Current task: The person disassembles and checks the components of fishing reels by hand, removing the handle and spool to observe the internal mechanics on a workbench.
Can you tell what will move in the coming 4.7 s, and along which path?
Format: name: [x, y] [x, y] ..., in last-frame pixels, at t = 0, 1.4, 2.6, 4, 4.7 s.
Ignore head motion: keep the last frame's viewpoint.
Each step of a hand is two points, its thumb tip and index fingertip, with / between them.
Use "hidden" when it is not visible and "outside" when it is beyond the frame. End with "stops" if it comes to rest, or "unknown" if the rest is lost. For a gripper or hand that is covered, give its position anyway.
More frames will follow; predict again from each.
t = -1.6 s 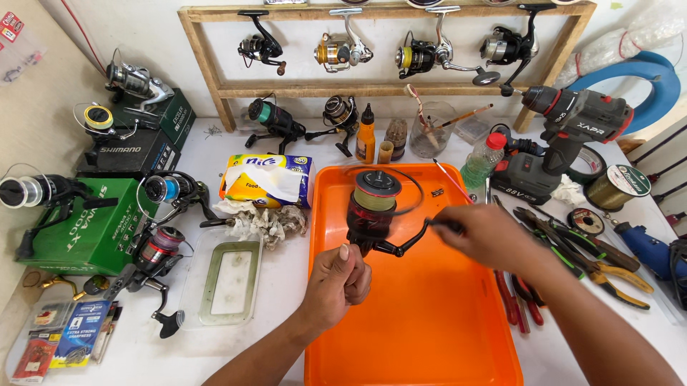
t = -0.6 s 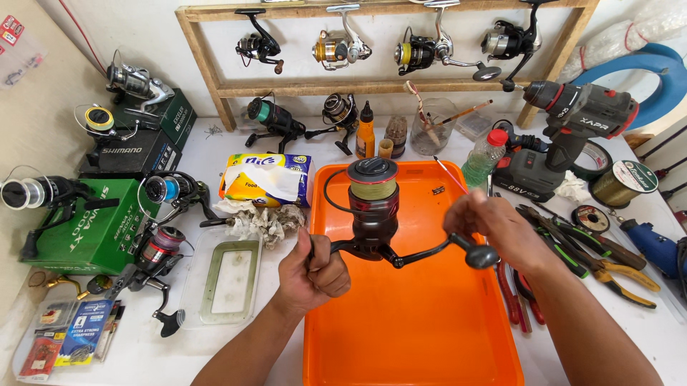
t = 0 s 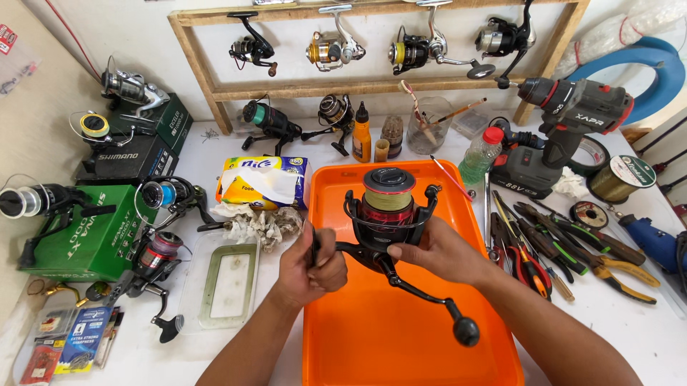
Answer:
black and red spinning reel with green line: [385, 220] [364, 256] [374, 253] [395, 266] [374, 241]
left hand: [306, 224]/[318, 263] [358, 282]/[382, 233] [385, 296]/[380, 229] [403, 265]/[391, 249] [379, 255]/[368, 220]
right hand: [386, 248]/[378, 228] [384, 246]/[381, 231] [428, 207]/[425, 197] [432, 218]/[433, 218] [414, 277]/[427, 285]

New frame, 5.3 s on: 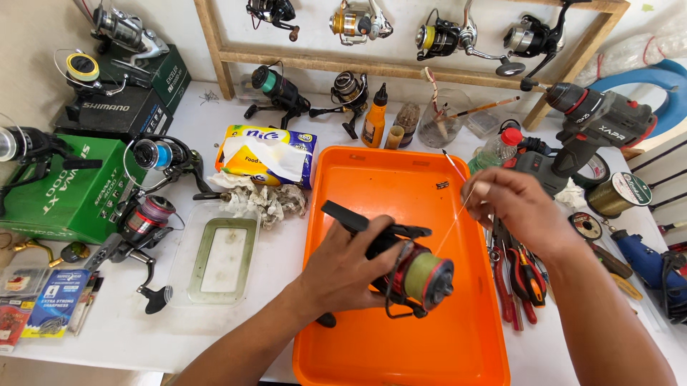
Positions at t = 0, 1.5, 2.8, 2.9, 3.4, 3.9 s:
black and red spinning reel with green line: [400, 269] [414, 283] [408, 291] stops
left hand: [403, 283]/[409, 244] [411, 304]/[442, 278] [410, 307]/[411, 271] stops
right hand: [482, 188]/[477, 201] [435, 162]/[433, 177] [461, 273]/[447, 270] [463, 277]/[449, 269] [466, 277]/[462, 276] [488, 279]/[462, 274]

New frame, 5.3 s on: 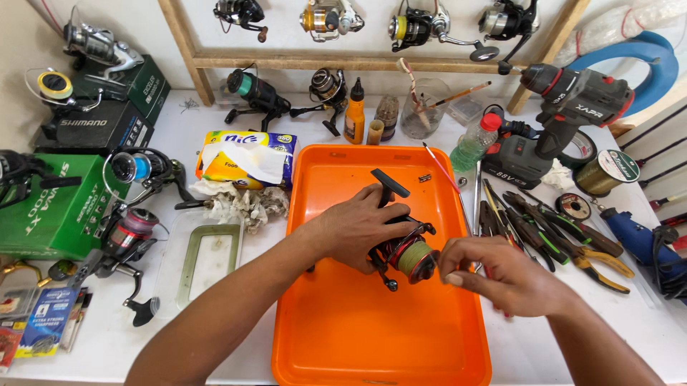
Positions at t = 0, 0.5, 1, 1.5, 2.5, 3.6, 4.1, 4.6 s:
black and red spinning reel with green line: [399, 246] [392, 233] [389, 225] stops
yellow utility knife: hidden [502, 208] [502, 208] [502, 208] [499, 202] [470, 253] [446, 274] [442, 273]
left hand: [374, 271]/[417, 227] [383, 220]/[407, 227] [350, 221]/[364, 210] [376, 271]/[379, 274] [367, 280]/[376, 285] [362, 259]/[369, 266] [367, 270]/[373, 277] [365, 270]/[372, 273]
right hand: [447, 275]/[446, 280] [392, 298]/[392, 305] [388, 316]/[383, 312] [410, 292]/[404, 278] [508, 220]/[517, 228] [494, 278]/[485, 280] [446, 284]/[473, 298] [447, 283]/[476, 301]

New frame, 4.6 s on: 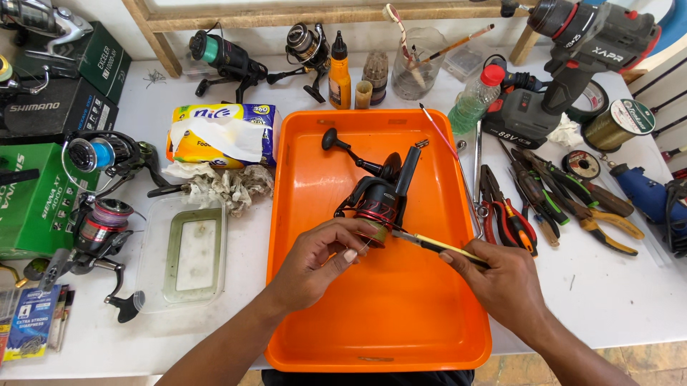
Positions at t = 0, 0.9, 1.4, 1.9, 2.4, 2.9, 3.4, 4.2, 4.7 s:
black and red spinning reel with green line: [377, 204] [377, 204] [377, 204] [377, 204] [377, 204] [377, 204] [377, 204] [352, 219] [314, 183]
yellow utility knife: [440, 248] [423, 249] [424, 250] [523, 182] [524, 182] [521, 179] [505, 182] hidden hidden
left hand: [356, 252]/[364, 255] [355, 245]/[361, 256] [342, 242]/[347, 254] [397, 249]/[395, 237] [487, 181]/[472, 181] [249, 144]/[254, 144] [347, 208]/[333, 182] [315, 196]/[304, 177] [342, 259]/[334, 234]
right hand: [446, 257]/[477, 273] [428, 260]/[445, 267] [431, 261]/[455, 277] [525, 190]/[527, 202] [511, 184]/[528, 180] [516, 180]/[531, 177] [500, 186]/[518, 190] [387, 194]/[387, 184] [377, 147]/[385, 152]

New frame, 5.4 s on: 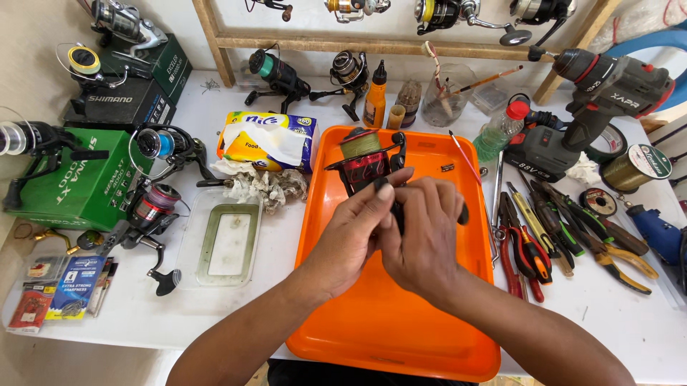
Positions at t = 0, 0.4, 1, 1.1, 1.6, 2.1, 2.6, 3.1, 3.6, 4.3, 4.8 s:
left hand: [386, 189]/[402, 171] [384, 194]/[397, 183] [364, 203]/[350, 237] [362, 206]/[350, 241] [364, 230]/[351, 261] [351, 220]/[342, 253] [354, 224]/[345, 254] [355, 224]/[344, 255] [352, 227]/[341, 257] [345, 223]/[340, 254] [352, 224]/[342, 254]
right hand: [385, 210]/[392, 205] [438, 252]/[435, 206] [410, 291]/[413, 278] [422, 278]/[422, 268] [423, 298]/[421, 279] [434, 291]/[428, 263] [443, 280]/[441, 248] [446, 273]/[442, 245] [454, 250]/[447, 222] [425, 294]/[423, 286] [429, 316]/[419, 295]

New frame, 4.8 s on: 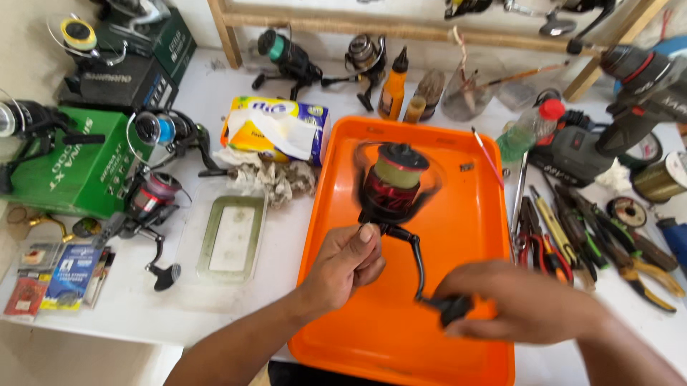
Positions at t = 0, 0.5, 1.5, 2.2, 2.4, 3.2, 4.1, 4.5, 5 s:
black and red spinning reel with green line: [390, 193] [394, 193] [382, 181] [393, 198] [388, 187] [411, 206] [420, 225] [404, 225] [398, 225]
left hand: [368, 232]/[355, 263] [369, 235]/[354, 265] [359, 235]/[350, 267] [374, 246]/[362, 276] [370, 243]/[356, 272] [407, 272]/[374, 287] [398, 247]/[401, 201] [397, 252]/[399, 203] [391, 241]/[393, 207]
right hand: [447, 335]/[435, 309] [475, 290]/[461, 265] [443, 323]/[434, 295] [488, 230]/[482, 219] [434, 272]/[423, 256] [475, 234]/[474, 152] [431, 249]/[442, 188] [473, 208]/[452, 183] [457, 232]/[447, 217]

